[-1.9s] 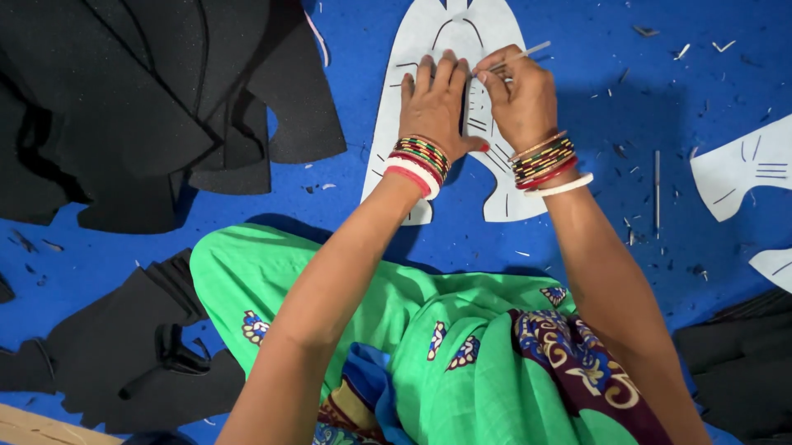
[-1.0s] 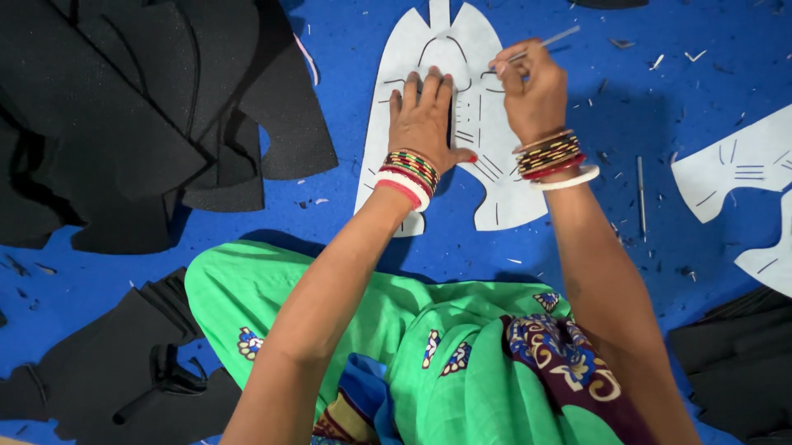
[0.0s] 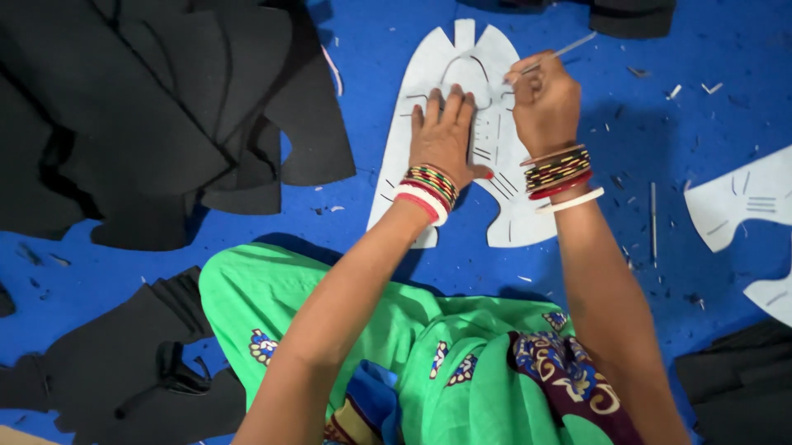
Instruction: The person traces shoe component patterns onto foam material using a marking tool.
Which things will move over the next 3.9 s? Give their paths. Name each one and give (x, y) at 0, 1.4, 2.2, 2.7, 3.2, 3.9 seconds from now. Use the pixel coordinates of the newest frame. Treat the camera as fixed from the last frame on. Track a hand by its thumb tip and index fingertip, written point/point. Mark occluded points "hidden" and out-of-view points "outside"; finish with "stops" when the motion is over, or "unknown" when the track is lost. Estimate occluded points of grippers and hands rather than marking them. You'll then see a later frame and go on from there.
white shoe pattern stencil: (486, 131) (473, 136) (477, 129) (451, 134) (450, 137) (442, 147)
thin marking pen: (551, 57) (464, 62) (513, 56) (474, 85) (459, 86) (433, 77)
left hand: (487, 175)/(467, 92) (485, 177)/(461, 98) (455, 184)/(418, 119) (446, 190)/(422, 130) (430, 179)/(422, 137) (422, 176)/(420, 138)
right hand: (518, 71)/(521, 68) (450, 74)/(450, 68) (472, 71)/(476, 64) (448, 98)/(449, 96) (451, 106)/(447, 101) (411, 95)/(413, 92)

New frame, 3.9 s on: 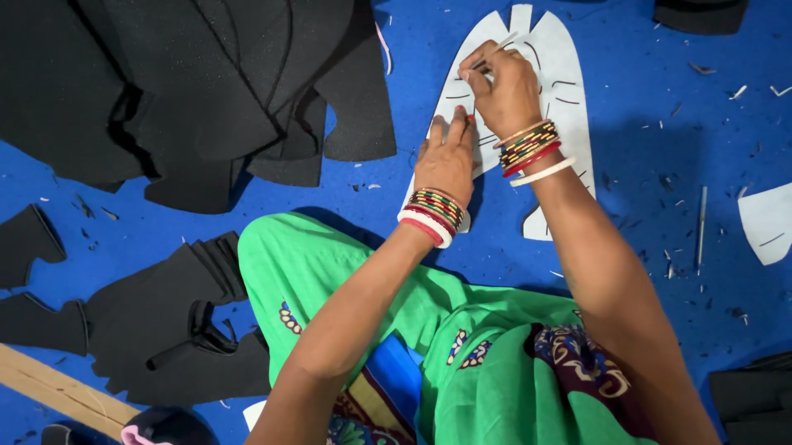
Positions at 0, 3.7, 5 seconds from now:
white shoe pattern stencil: (489, 130) hidden (546, 143)
thin marking pen: (490, 54) hidden (612, 172)
left hand: (465, 158)/(467, 119) (523, 175)/(515, 114) (466, 169)/(461, 127)

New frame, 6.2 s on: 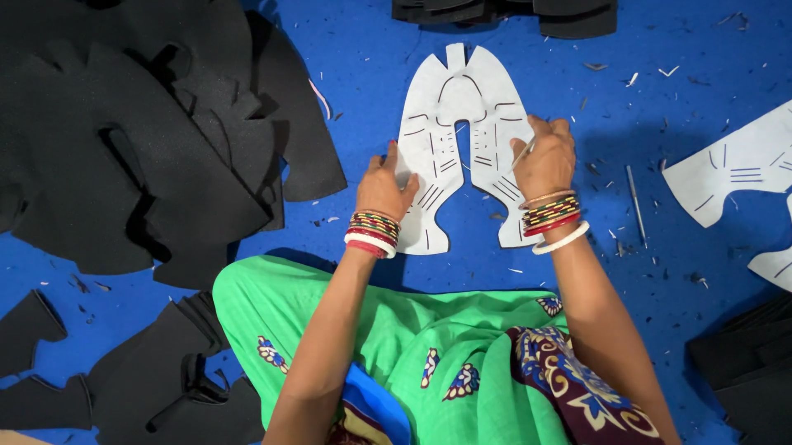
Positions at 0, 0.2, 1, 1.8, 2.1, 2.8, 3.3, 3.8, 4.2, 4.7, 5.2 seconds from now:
thin marking pen: (523, 153) (522, 153) (531, 188) (539, 190) (544, 192) (501, 110) (498, 104) (514, 98) (513, 99) (533, 89) (486, 65)
left hand: (414, 177)/(389, 143) (418, 175)/(392, 132) (472, 168)/(461, 116) (465, 170)/(460, 116) (467, 173)/(458, 115) (470, 181)/(458, 119) stops
right hand: (513, 145)/(532, 118) (513, 145)/(532, 118) (519, 175)/(532, 145) (529, 177)/(533, 146) (534, 172)/(538, 144) (476, 117)/(481, 112) (484, 114)/(484, 111) (487, 112)/(489, 110) (495, 108)/(498, 104) (513, 101)/(516, 98) (462, 75)/(467, 73)

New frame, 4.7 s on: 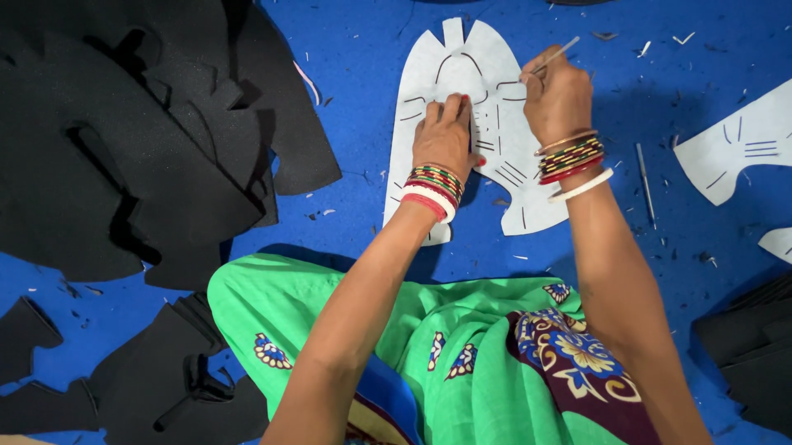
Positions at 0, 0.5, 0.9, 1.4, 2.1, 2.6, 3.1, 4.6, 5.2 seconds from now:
white shoe pattern stencil: (481, 129) (481, 131) (482, 126) (476, 128) (481, 128) (463, 138) (465, 137) (492, 137) (499, 146)
thin marking pen: (549, 59) (500, 34) (508, 61) (462, 50) (516, 55) (511, 63) (473, 81) outside hidden
left hand: (480, 163)/(467, 98) (480, 163)/(465, 100) (475, 161)/(465, 100) (472, 148)/(467, 116) (478, 173)/(457, 108) (450, 207)/(421, 156) (434, 162)/(438, 135) (432, 165)/(438, 134) (444, 157)/(437, 149)
right hand: (528, 74)/(532, 70) (473, 47)/(479, 44) (490, 64)/(490, 63) (443, 70)/(448, 65) (477, 71)/(480, 63) (471, 78)/(477, 74) (456, 97)/(458, 95) outside (556, 138)/(567, 128)

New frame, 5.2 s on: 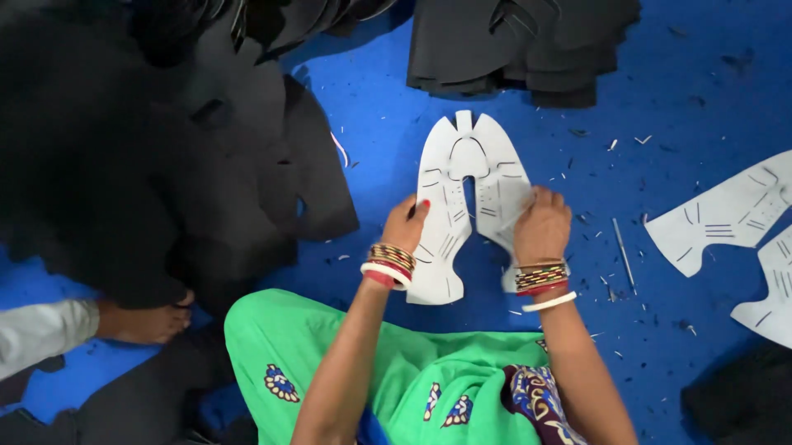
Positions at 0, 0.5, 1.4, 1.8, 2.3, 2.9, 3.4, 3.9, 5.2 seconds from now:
white shoe pattern stencil: (480, 204) (512, 243) (658, 259) (610, 247) (650, 252) (728, 281) (492, 204) (467, 208) (484, 195)
thin marking pen: hidden hidden (742, 310) (710, 321) (744, 340) (665, 286) (613, 250) (538, 219) hidden
black foam shoe upper: hidden hidden (178, 200) (176, 226) (214, 214) (452, 218) (474, 212) stops
left hand: (433, 211)/(427, 204) (431, 203)/(434, 203) (329, 161)/(299, 125) (174, 228)/(119, 226) (196, 224)/(175, 208) (412, 200)/(405, 187) (407, 205)/(407, 182) (419, 227)/(400, 200) (447, 252)/(429, 187)
right hand: (527, 201)/(535, 192) (573, 264)/(582, 259) (691, 269)/(704, 264) (656, 272)/(677, 259) (696, 282)/(716, 260) (717, 316)/(739, 301) (557, 226)/(564, 210) (526, 200)/(533, 181) unknown

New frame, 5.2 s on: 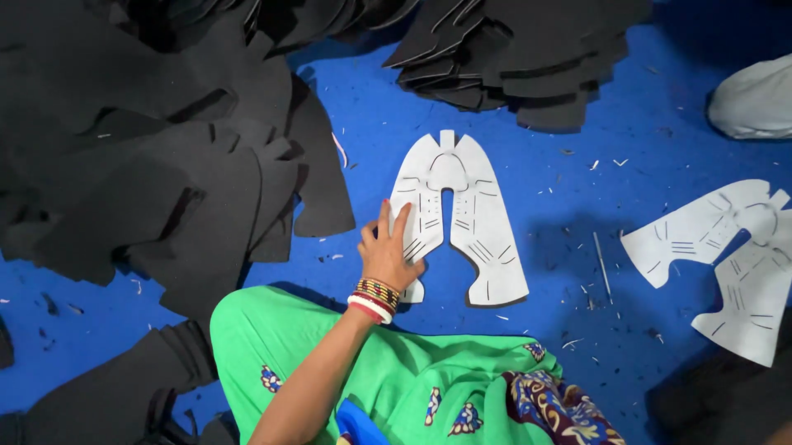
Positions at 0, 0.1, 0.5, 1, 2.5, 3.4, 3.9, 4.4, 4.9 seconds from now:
thin marking pen: hidden hidden (494, 261) (744, 414) (496, 260) (491, 259) (490, 255) (488, 256) (518, 278)
left hand: (419, 267)/(406, 204) (420, 268)/(407, 204) (420, 272)/(405, 204) (418, 268)/(406, 209) (416, 267)/(391, 206) (414, 268)/(388, 204) (417, 253)/(399, 214) (427, 210)/(441, 188) (449, 236)/(443, 183)

